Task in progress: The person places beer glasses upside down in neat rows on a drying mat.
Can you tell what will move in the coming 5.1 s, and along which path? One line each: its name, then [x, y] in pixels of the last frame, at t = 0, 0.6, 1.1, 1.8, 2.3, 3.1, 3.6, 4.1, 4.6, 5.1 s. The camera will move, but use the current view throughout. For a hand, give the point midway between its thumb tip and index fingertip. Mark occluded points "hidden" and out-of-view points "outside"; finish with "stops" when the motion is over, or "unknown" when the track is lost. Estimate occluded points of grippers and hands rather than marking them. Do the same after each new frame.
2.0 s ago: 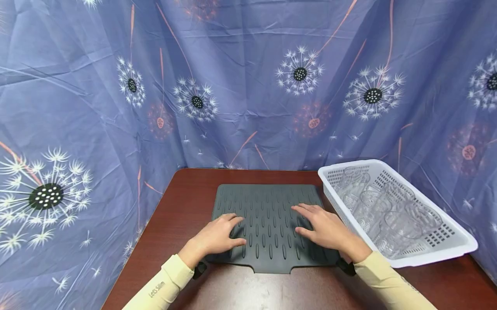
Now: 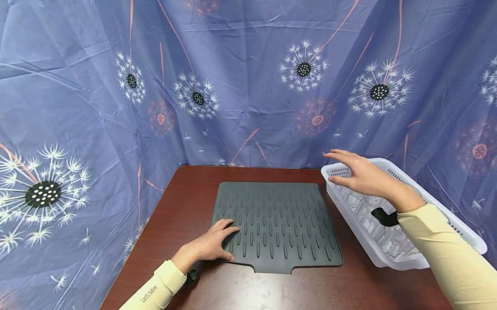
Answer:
clear glass beer mug: [355, 184] [355, 184] [355, 184] [355, 184] [355, 184] [350, 181] [353, 176] [353, 169] stops
right hand: [331, 168] [345, 154] [354, 156] [355, 167] [356, 174] [356, 172] [360, 165] [363, 155] [364, 148] [362, 152]

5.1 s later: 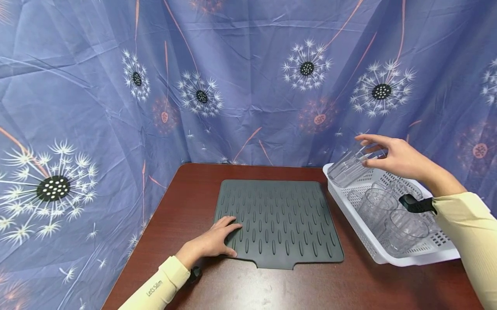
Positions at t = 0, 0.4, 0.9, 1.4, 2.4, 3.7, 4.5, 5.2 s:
clear glass beer mug: [354, 164] [346, 170] [334, 178] [322, 186] [306, 197] [295, 205] [287, 210] [283, 208]
right hand: [364, 150] [358, 156] [349, 165] [342, 174] [329, 190] [318, 200] [311, 204] [308, 204]

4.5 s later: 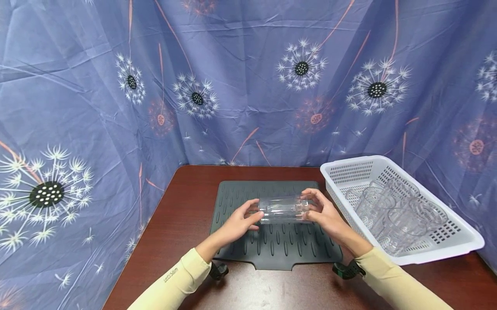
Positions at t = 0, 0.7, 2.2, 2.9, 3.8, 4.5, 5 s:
clear glass beer mug: [284, 210] [280, 209] [259, 204] [245, 196] [234, 187] [229, 183] [228, 181]
left hand: [267, 206] [265, 201] [246, 193] [234, 186] [227, 177] [227, 171] [229, 168]
right hand: [308, 204] [305, 204] [302, 197] [316, 192] [342, 188] [352, 191] [356, 198]

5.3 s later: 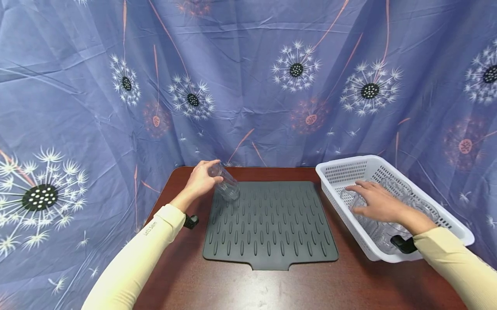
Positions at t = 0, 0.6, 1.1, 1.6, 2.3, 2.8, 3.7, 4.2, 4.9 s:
left hand: [226, 169] [227, 168] [231, 169] [235, 170] [239, 170] [240, 170] [234, 174] [233, 183] [240, 206]

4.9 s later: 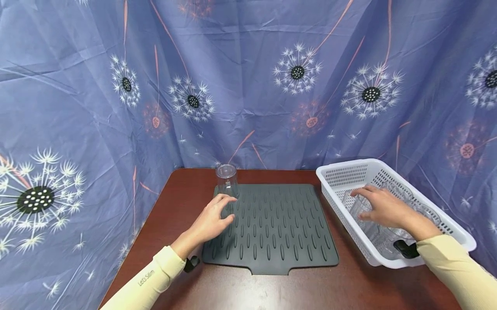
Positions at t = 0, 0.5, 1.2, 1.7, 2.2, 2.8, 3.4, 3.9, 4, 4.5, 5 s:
clear glass beer mug: [362, 208] [362, 207] [363, 206] [363, 203] [363, 199] [361, 191] [352, 181] [342, 184] [340, 185] [331, 193] [323, 198]
left hand: [240, 209] [242, 221] [241, 228] [242, 236] stops
right hand: [359, 207] [359, 207] [360, 202] [363, 196] [366, 191] [369, 179] [362, 172] [356, 173] [354, 174] [345, 182] [339, 188]

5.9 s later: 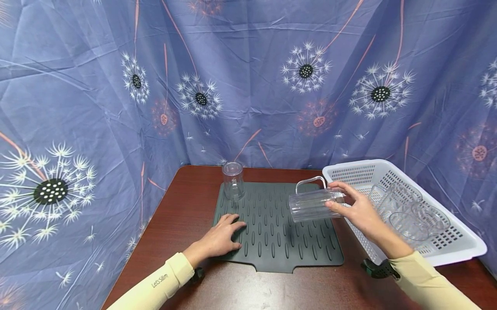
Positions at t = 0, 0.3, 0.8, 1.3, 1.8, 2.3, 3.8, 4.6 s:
clear glass beer mug: [317, 205] [313, 207] [306, 210] [299, 215] [292, 216] [289, 216] [281, 216] [281, 212]
left hand: [248, 236] [249, 236] [250, 234] [253, 228] [256, 223] [262, 218] [272, 216] [272, 213]
right hand: [333, 195] [328, 198] [322, 201] [313, 205] [305, 206] [303, 206] [296, 207] [296, 203]

